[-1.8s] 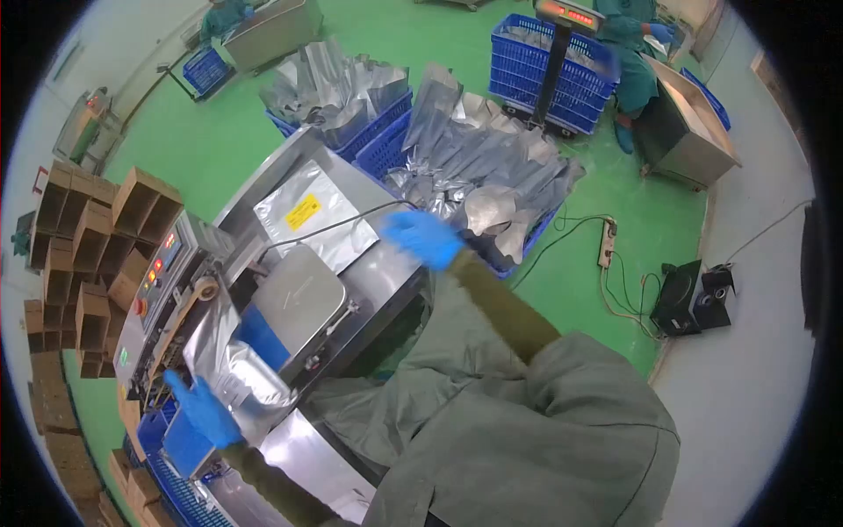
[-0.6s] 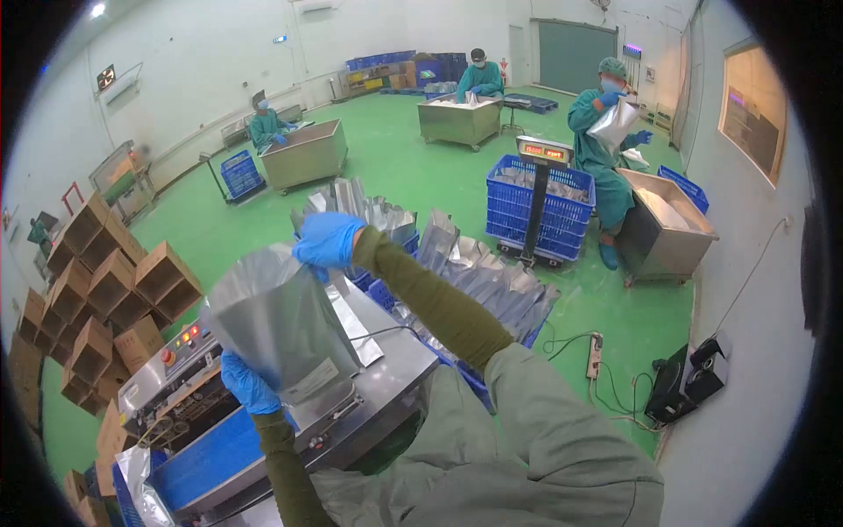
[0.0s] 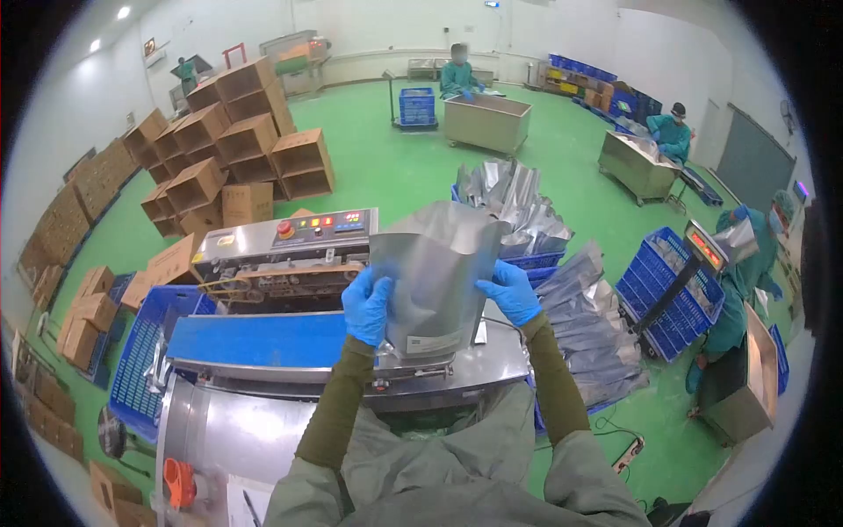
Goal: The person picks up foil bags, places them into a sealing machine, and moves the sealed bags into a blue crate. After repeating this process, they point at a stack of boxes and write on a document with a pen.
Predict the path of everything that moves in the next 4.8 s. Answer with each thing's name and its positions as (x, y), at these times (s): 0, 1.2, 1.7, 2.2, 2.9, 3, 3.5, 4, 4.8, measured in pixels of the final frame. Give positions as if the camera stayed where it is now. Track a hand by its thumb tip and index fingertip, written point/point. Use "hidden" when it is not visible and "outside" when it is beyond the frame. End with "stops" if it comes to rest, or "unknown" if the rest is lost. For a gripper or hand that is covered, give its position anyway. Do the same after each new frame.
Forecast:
silver foil bag: (432, 283) (379, 337) (312, 336) (243, 319) (159, 337) stops
silver foil bag: hidden hidden (585, 394) (553, 365) (422, 280) (400, 275) (415, 282) (428, 288) (386, 326)
left hand: (384, 272)/(386, 263) (333, 288)/(336, 292) (308, 316)/(292, 298) (326, 320)/(311, 306) (375, 270)/(381, 265) (358, 281)/(367, 278) (388, 277)/(386, 266) (379, 266)/(390, 269) (330, 291)/(334, 298)
right hand: (477, 282)/(476, 272) (417, 294)/(418, 296) (607, 367)/(614, 366) (583, 341)/(585, 343) (488, 228)/(486, 239) (515, 230)/(506, 238) (470, 281)/(467, 260) (473, 261)/(466, 276) (413, 283)/(407, 294)

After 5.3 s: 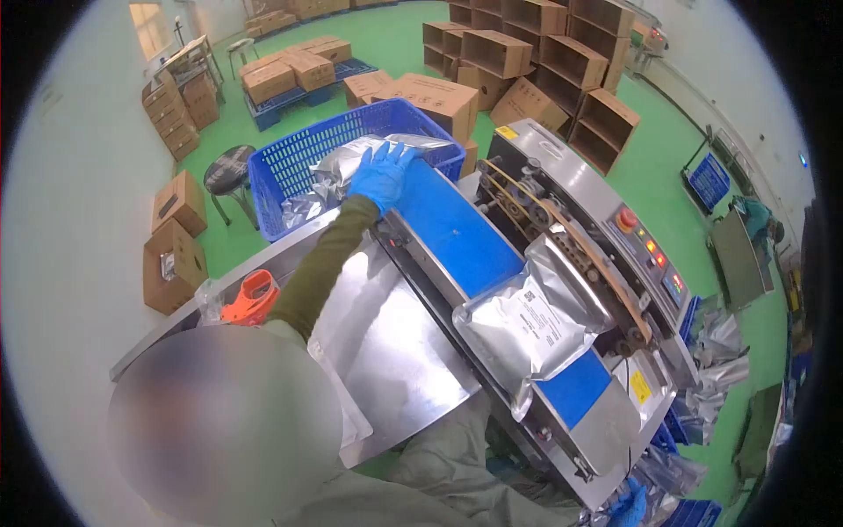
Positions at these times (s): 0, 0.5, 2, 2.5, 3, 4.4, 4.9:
silver foil bag: hidden hidden outside outside hidden (687, 451) (669, 441)
left hand: (402, 171)/(410, 153) (302, 167)/(296, 163) (337, 195)/(343, 172) (409, 212)/(409, 204) (614, 485)/(626, 452) (688, 413)/(678, 402) (658, 372)/(657, 382)
right hand: (641, 490)/(634, 483) (635, 494)/(633, 488) outside outside outside (701, 456)/(698, 444) (696, 446)/(684, 440)

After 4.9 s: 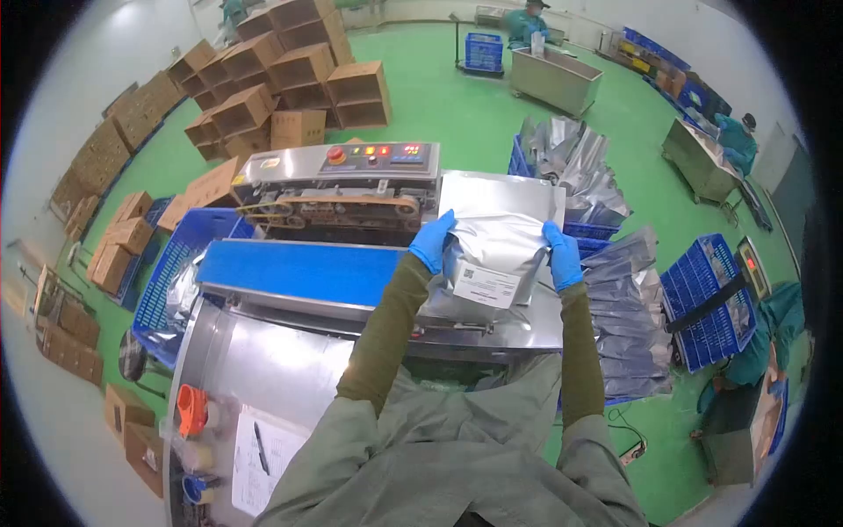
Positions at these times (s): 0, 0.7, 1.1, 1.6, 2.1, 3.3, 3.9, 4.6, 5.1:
silver foil bag: (497, 244) (365, 274) (303, 265) (262, 240) (181, 288) (181, 288) (181, 288) hidden hidden
silver foil bag: hidden (620, 259) (620, 259) (619, 254) (589, 169) (478, 224) (453, 279) (338, 272) (200, 285)
left hand: (447, 214)/(460, 221) (341, 236)/(335, 219) (329, 250)/(323, 223) (336, 240)/(324, 233) (488, 170)/(478, 147) (433, 211)/(439, 219) (406, 229)/(417, 242) (351, 249)/(333, 234) (396, 240)/(388, 228)
right hand: (548, 224)/(535, 231) (551, 273)/(551, 281) (637, 277)/(645, 282) (629, 231)/(630, 236) (628, 123)/(630, 133) (529, 211)/(520, 217) (496, 235)/(492, 254) (613, 262)/(617, 268) (656, 220)/(655, 220)

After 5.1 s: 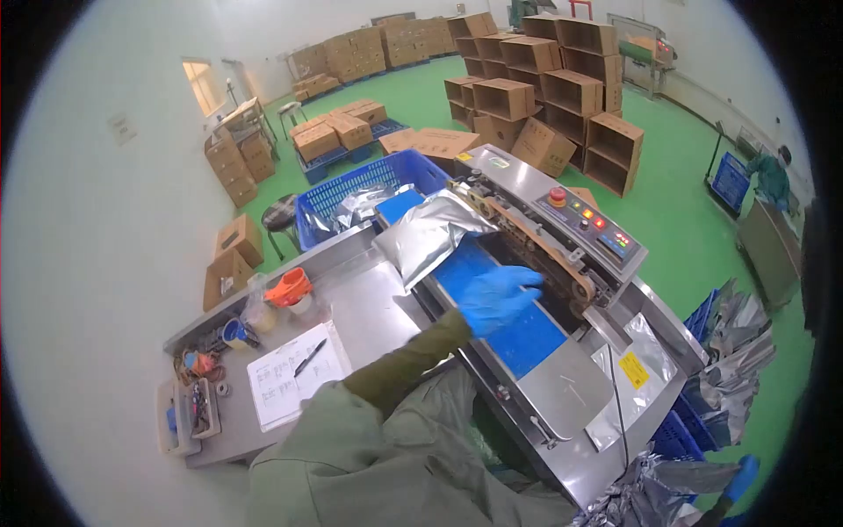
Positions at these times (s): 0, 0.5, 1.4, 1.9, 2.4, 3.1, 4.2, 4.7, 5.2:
silver foil bag: (678, 481) (653, 363) (620, 369) (630, 355) (632, 364) (628, 355) (539, 348) (441, 274) (441, 274)
left hand: (533, 295)/(536, 279) (618, 292)/(624, 291) (614, 304)/(613, 295) (604, 308)/(605, 303) (610, 337)/(612, 334) (605, 292)/(604, 307) (520, 271)/(513, 281) (263, 170)/(239, 165) (313, 159)/(285, 146)
right hand: (747, 463)/(746, 462) (781, 349)/(775, 337) (656, 380)/(650, 379) (633, 401)/(645, 390) (662, 391)/(662, 386) (670, 382)/(656, 391) (592, 369)/(581, 374) (566, 441)/(550, 455) (555, 465)/(542, 475)

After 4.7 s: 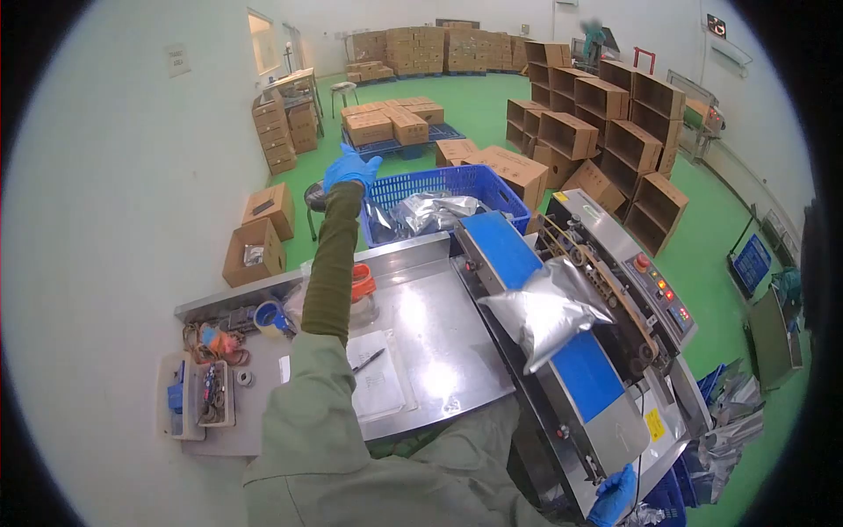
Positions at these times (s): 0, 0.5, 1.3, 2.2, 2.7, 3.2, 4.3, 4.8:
silver foil bag: (547, 311) (547, 311) (547, 311) (462, 205) (444, 206) stops
black pen: (367, 361) (367, 361) (367, 361) (367, 361) (367, 361) (355, 365) (403, 361) (405, 363)
left hand: (384, 155)/(348, 140) (455, 163)/(417, 137) (438, 174)/(397, 149) (453, 193)/(429, 165) (300, 340)/(291, 352) (289, 386)/(282, 392) stops
right hand: (632, 467)/(618, 479) (620, 487)/(608, 496) (617, 487)/(605, 494) (612, 487)/(602, 488) (492, 402)/(493, 392) (378, 352)/(371, 346) (379, 348)/(385, 352) (379, 348)/(385, 353)

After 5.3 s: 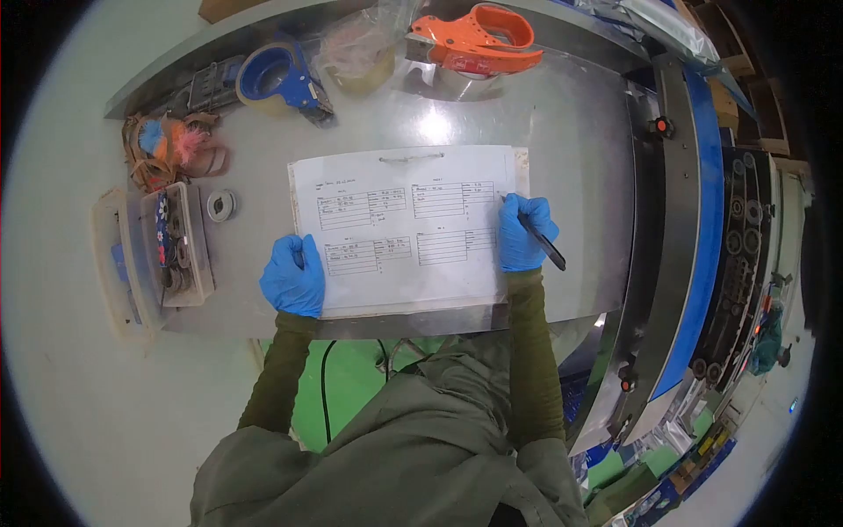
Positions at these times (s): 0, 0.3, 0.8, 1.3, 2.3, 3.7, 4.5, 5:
silver foil bag: hidden hidden hidden hidden (687, 484) (653, 410) (715, 320) (715, 320)
black pen: (537, 237) (516, 255) (499, 222) (499, 222) (499, 222) (499, 222) (499, 222) hidden
left hand: (309, 239)/(299, 245) (310, 243)/(300, 252) (494, 281)/(480, 260) unknown
right hand: (509, 198)/(515, 210) (562, 223)/(567, 201) (630, 412)/(621, 409) unknown

